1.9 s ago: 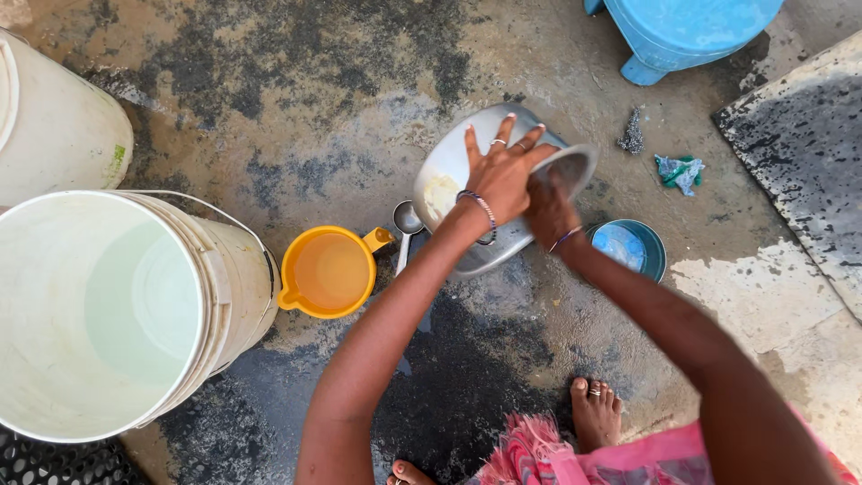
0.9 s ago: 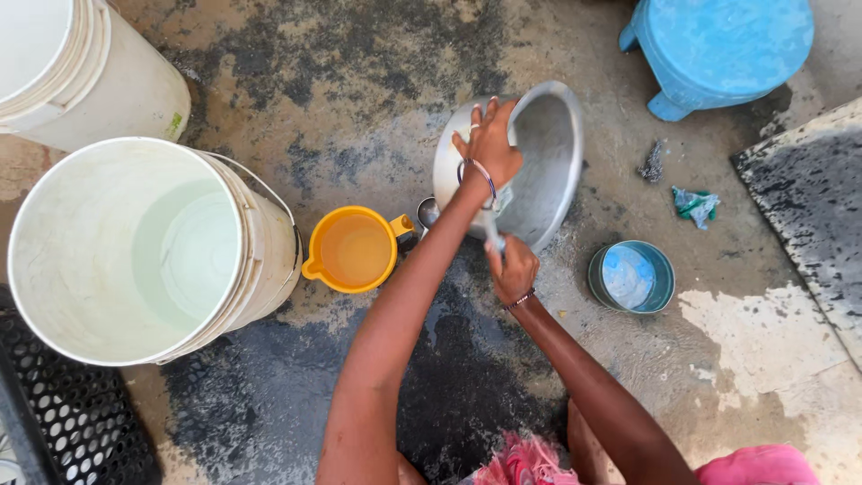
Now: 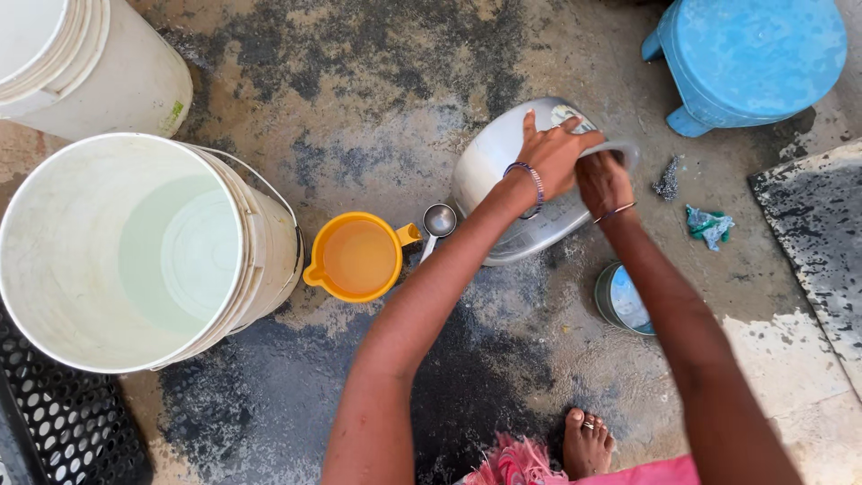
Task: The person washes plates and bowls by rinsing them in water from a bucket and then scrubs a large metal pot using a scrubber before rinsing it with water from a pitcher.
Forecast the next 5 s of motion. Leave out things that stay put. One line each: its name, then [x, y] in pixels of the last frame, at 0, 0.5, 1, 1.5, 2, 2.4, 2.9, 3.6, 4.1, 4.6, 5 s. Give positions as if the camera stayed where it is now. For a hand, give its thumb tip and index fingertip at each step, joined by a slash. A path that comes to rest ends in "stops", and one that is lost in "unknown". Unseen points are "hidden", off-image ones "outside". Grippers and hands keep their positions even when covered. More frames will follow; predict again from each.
large metal pot: [541, 181] [515, 154] [524, 181] [539, 192] [523, 185] [514, 177] [494, 169] [533, 196] [532, 194] [535, 195] [528, 197]
left hand: [563, 167]/[602, 138] [506, 150]/[511, 99] [521, 157]/[541, 109] [551, 167]/[586, 133] [523, 165]/[547, 116] [497, 153]/[512, 108] [465, 153]/[461, 103] [545, 167]/[582, 144] [530, 166]/[568, 132] [531, 155]/[572, 126] [522, 150]/[560, 122]
right hand: [575, 185]/[572, 160] [516, 236]/[519, 229] [487, 267]/[486, 250] [491, 244]/[484, 227] [481, 245]/[490, 242] [509, 258]/[507, 248] [502, 253]/[504, 237] [480, 256]/[472, 241] [485, 219]/[486, 216] [483, 208]/[485, 196] [490, 197]/[492, 184]

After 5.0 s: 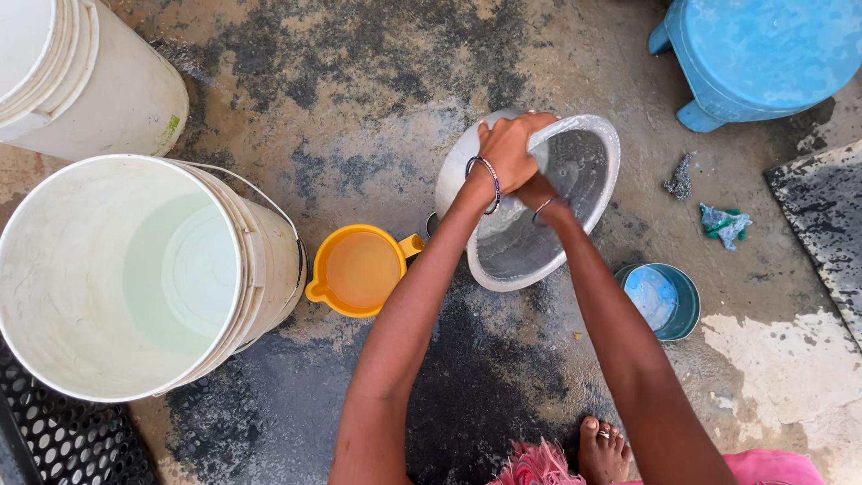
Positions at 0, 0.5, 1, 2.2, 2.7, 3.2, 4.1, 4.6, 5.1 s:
large metal pot: [531, 198] [537, 188] [531, 196] [555, 189] [555, 191] [540, 175] [542, 172] [546, 172] [538, 175]
soapy grey scrubbing cloth: hidden hidden hidden hidden hidden hidden hidden [523, 231] [543, 201]
left hand: [524, 153]/[562, 123] [526, 148]/[565, 114] [540, 147]/[553, 117] [593, 166]/[605, 145] [592, 169]/[611, 141] [565, 162]/[594, 118] [551, 160]/[597, 137] [545, 142]/[573, 95] [539, 149]/[573, 110]
right hand: [492, 198]/[493, 184] [489, 206]/[487, 189] [490, 219]/[485, 201] [547, 209]/[548, 189] [497, 260]/[501, 237] [503, 254]/[497, 233] [471, 248]/[485, 226] [516, 245]/[515, 220] [539, 224]/[529, 204]

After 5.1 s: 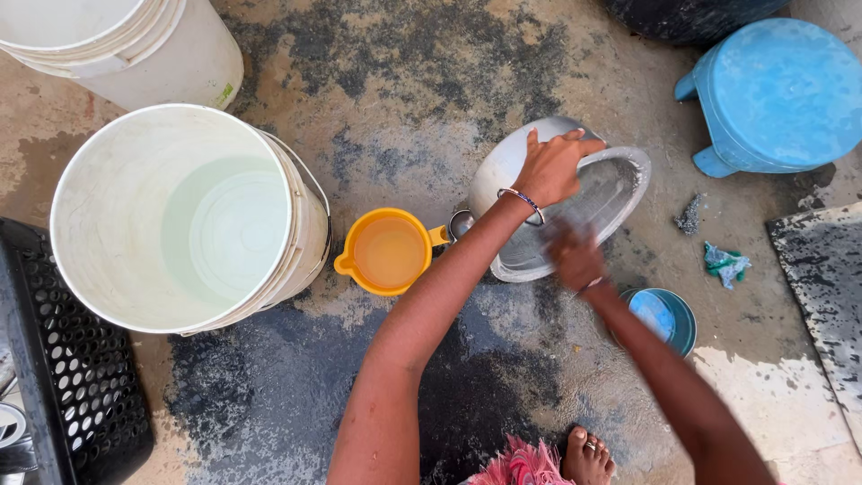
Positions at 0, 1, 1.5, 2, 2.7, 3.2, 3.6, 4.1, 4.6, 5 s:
large metal pot: [560, 199] [549, 191] [565, 215] [566, 219] [566, 215] [563, 212] [568, 215] [576, 209] [547, 205] [548, 214]
soapy grey scrubbing cloth: [556, 229] [546, 252] [540, 264] [599, 199] [569, 184] [560, 194] [578, 211] [606, 236] [640, 266] [620, 197]
left hand: [565, 176]/[602, 146] [545, 185]/[555, 135] [556, 186]/[599, 152] [561, 187]/[604, 158] [558, 183]/[597, 146] [548, 182]/[595, 150] [578, 184]/[615, 155] [571, 182]/[618, 160] [602, 197]/[590, 171] [580, 194]/[550, 199]
right hand: [550, 250]/[543, 230] [530, 267]/[539, 253] [528, 275]/[531, 259] [576, 227]/[577, 216] [524, 228]/[521, 205] [526, 234]/[540, 205] [587, 201]/[585, 186] [541, 237]/[551, 217] [677, 270]/[662, 253] [633, 190]/[626, 187]

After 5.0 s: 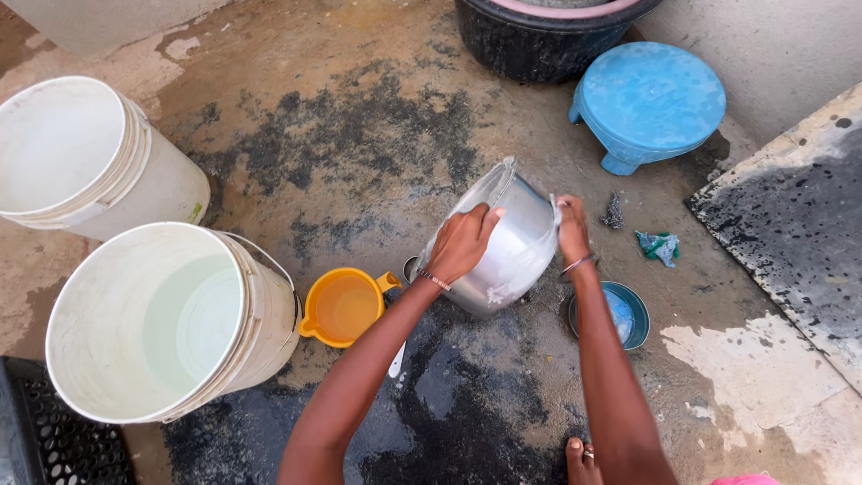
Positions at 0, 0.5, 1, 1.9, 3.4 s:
large metal pot: [493, 238] [494, 217] [501, 213] [494, 262] [509, 230]
soapy grey scrubbing cloth: [555, 210] [521, 188] [513, 185] [551, 222] hidden
left hand: [499, 210]/[483, 223] [492, 234]/[485, 225] [476, 212]/[469, 222] [445, 249]/[452, 268] [423, 269]/[434, 264]
right hand: [562, 201]/[557, 201] [496, 215]/[507, 182] [487, 222]/[499, 186] [559, 226]/[554, 203] [538, 285]/[528, 280]

